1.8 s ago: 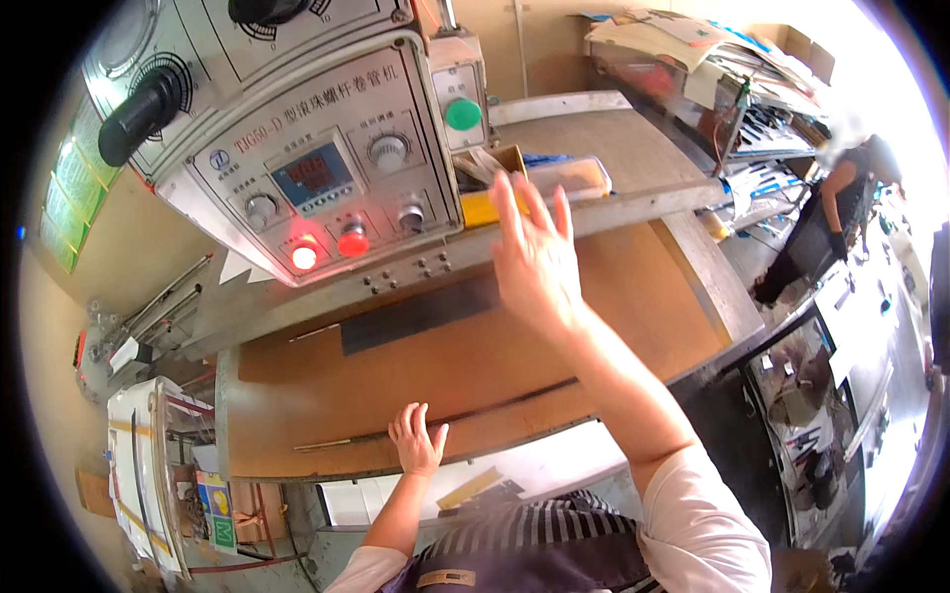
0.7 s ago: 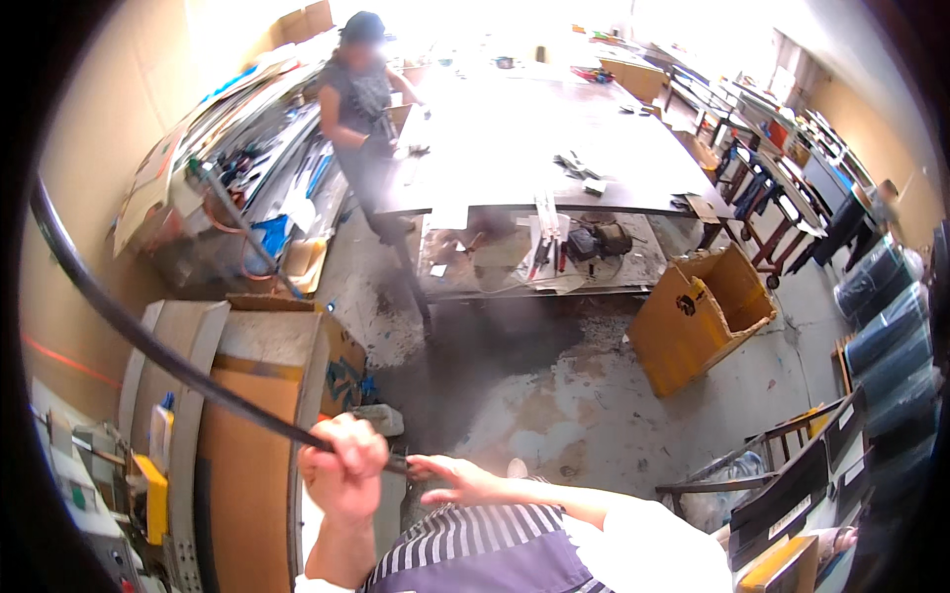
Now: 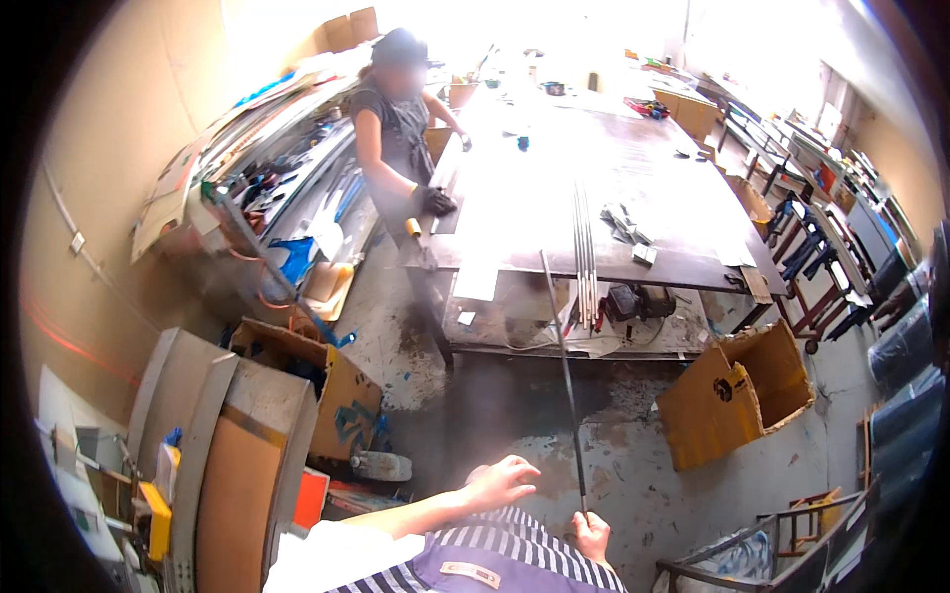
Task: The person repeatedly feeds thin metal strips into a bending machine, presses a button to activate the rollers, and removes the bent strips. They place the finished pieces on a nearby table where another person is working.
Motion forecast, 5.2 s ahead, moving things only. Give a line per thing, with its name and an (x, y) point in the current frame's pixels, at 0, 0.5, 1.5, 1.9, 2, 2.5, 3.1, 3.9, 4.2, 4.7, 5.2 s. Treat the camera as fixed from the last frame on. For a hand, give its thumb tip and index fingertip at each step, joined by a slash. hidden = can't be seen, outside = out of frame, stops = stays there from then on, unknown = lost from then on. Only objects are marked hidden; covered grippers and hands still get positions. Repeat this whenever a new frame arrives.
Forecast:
metal rod with black sheet wrap: (568, 388) (567, 267) (571, 241) hidden hidden hidden hidden hidden hidden hidden hidden
metal rod with black sheet wrap: (445, 200) (445, 200) (466, 269) (469, 286) (481, 313) (474, 431) outside hidden hidden outside (190, 584)
left hand: (533, 491)/(537, 475) (467, 439)/(470, 432) (442, 322)/(451, 335) (489, 393)/(478, 406) (515, 427)/(506, 440) (478, 473)/(481, 446) outside outside outside outside outside
right hand: (577, 515)/(574, 524) (577, 361)/(580, 361) (518, 453)/(523, 447) (486, 352)/(497, 339) (483, 341)/(497, 333) (541, 488)/(540, 479) (447, 569)/(419, 543) outside outside (256, 577)/(248, 573) (210, 525)/(209, 523)

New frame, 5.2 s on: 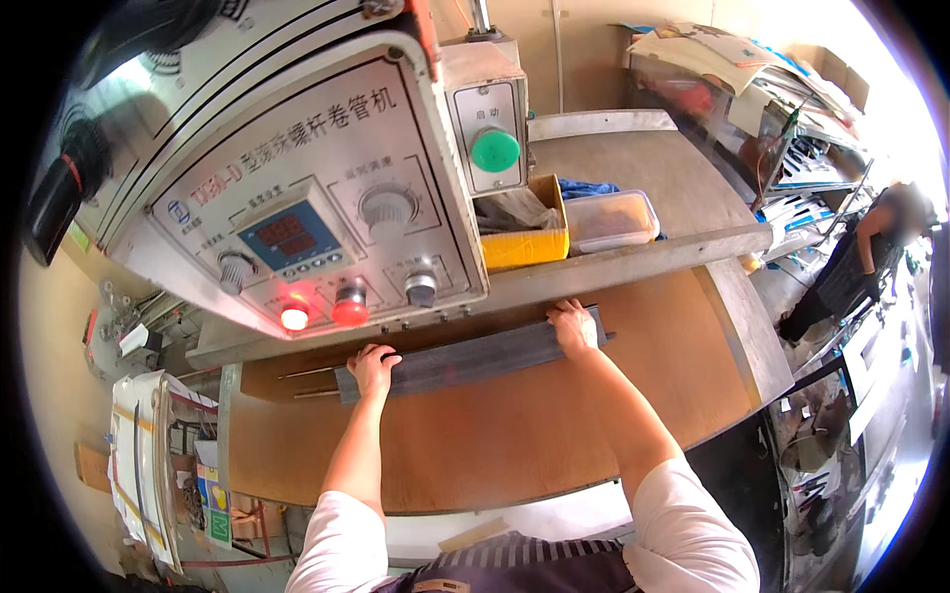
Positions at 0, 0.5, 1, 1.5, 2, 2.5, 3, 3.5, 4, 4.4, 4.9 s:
metal rod with black sheet wrap: (319, 394) (469, 405) (465, 459) (513, 437) (801, 438) hidden (855, 540) (863, 482) (888, 453) hidden hidden
metal rod with black sheet wrap: hidden hidden hidden hidden hidden hidden (894, 419) (894, 419) (876, 409) (874, 448) (854, 517)
left hand: (398, 359)/(390, 356) (412, 396)/(390, 373) (441, 465)/(422, 440) (440, 462)/(433, 464) (681, 522)/(660, 536) unknown
right hand: (551, 323)/(548, 318) (545, 379)/(551, 356) (528, 286)/(523, 225) (556, 512)/(558, 478) (643, 569)/(666, 542) outside/(762, 589) outside (798, 532)/(790, 537) (820, 498)/(827, 494) (835, 464)/(837, 470) (770, 583)/(775, 579)

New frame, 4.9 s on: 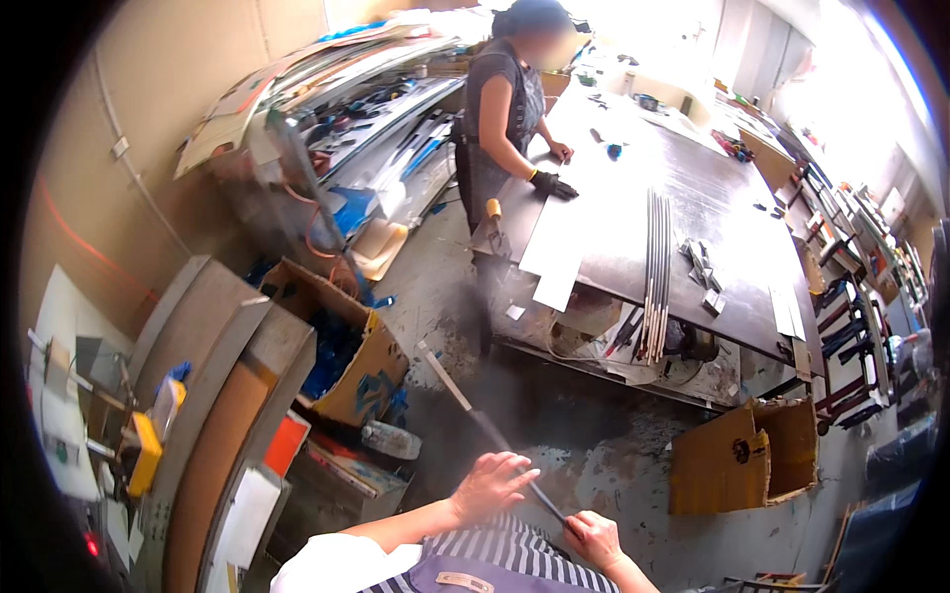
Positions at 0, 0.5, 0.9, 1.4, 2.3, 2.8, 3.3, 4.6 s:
metal rod with black sheet wrap: (157, 538) (157, 538) (157, 538) (157, 538) (157, 538) (157, 538) (157, 538) outside
metal rod with black sheet wrap: (517, 467) outside outside outside outside outside (171, 527) (129, 560)
left hand: (521, 499)/(534, 477) (433, 575)/(433, 568) outside outside outside outside (179, 546)/(177, 546) (234, 592)/(213, 585)
right hand: (565, 530)/(568, 523) (513, 583)/(503, 573) (416, 577)/(403, 561) (321, 591)/(304, 582) (271, 563)/(258, 557) (255, 544)/(244, 539) (202, 469)/(204, 467) (126, 515)/(97, 489)

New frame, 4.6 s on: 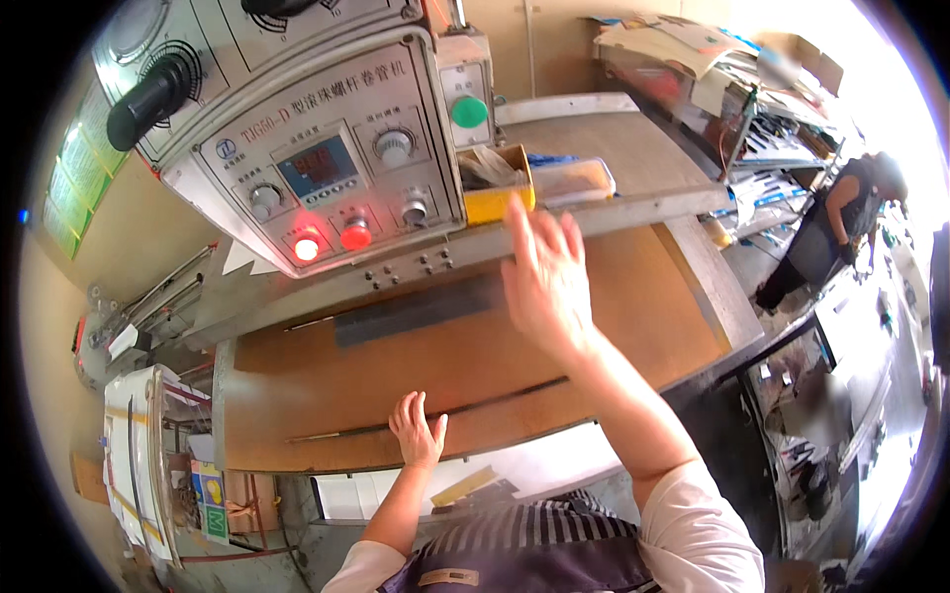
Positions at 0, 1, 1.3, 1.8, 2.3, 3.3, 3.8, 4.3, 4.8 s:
metal rod with black sheet wrap: (445, 414) (892, 382) (870, 450) (826, 469) (870, 409) hidden hidden hidden hidden
metal rod with black sheet wrap: hidden hidden hidden (858, 344) (858, 344) (834, 430) (763, 517) (650, 492) (483, 465)
left hand: (444, 418)/(421, 394) (848, 480)/(817, 496) (819, 527)/(837, 504) (784, 486)/(784, 481) (798, 376)/(790, 362) (798, 472)/(808, 462) (738, 508)/(748, 504) (616, 493)/(621, 486) (444, 465)/(441, 453)
right hand: (512, 265)/(521, 198) (720, 524)/(739, 501) (764, 553)/(759, 553) (750, 535)/(742, 538) (813, 461)/(822, 458) (808, 478)/(810, 478) (740, 546)/(745, 535) (753, 487)/(761, 472) (647, 456)/(647, 440)

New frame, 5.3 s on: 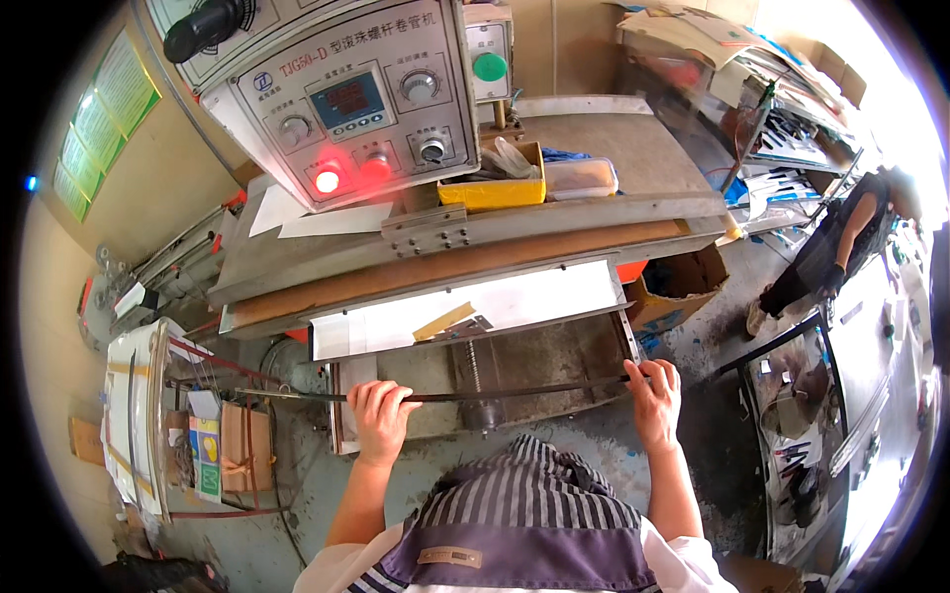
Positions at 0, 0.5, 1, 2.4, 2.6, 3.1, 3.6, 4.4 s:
metal rod with black sheet wrap: hidden hidden (453, 233) (471, 319) (471, 355) (454, 360) (595, 338) (867, 443)
metal rod with black sheet wrap: (482, 394) (491, 394) (483, 375) (456, 256) (456, 256) (456, 256) (456, 256) hidden
left hand: (417, 403)/(407, 393) (423, 409)/(411, 401) (421, 390)/(410, 385) (430, 368)/(409, 338) (437, 375)/(420, 348) (434, 374)/(416, 356) (504, 371)/(486, 389) (819, 508)/(841, 476)
right hand: (631, 387)/(629, 366) (618, 381)/(619, 366) (600, 350)/(597, 341) (543, 324)/(548, 301) (537, 292)/(543, 265) (504, 268)/(534, 203) (582, 472)/(599, 443) (753, 529)/(745, 529)

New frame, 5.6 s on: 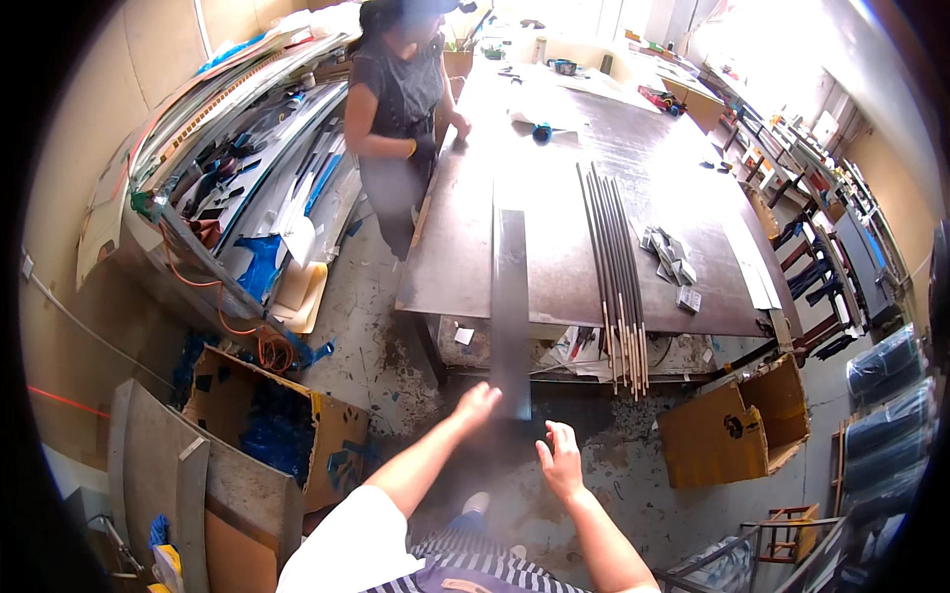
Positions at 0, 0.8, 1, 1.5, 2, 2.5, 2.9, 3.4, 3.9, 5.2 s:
metal rod with black sheet wrap: (511, 311) (517, 559) outside outside hidden hidden hidden hidden hidden outside
left hand: (497, 393)/(487, 399) (505, 548)/(516, 537) (490, 591)/(499, 585) outside unknown
right hand: (537, 443)/(546, 423) (572, 571)/(575, 567) outside/(561, 591) outside outside outside outside outside outside outside

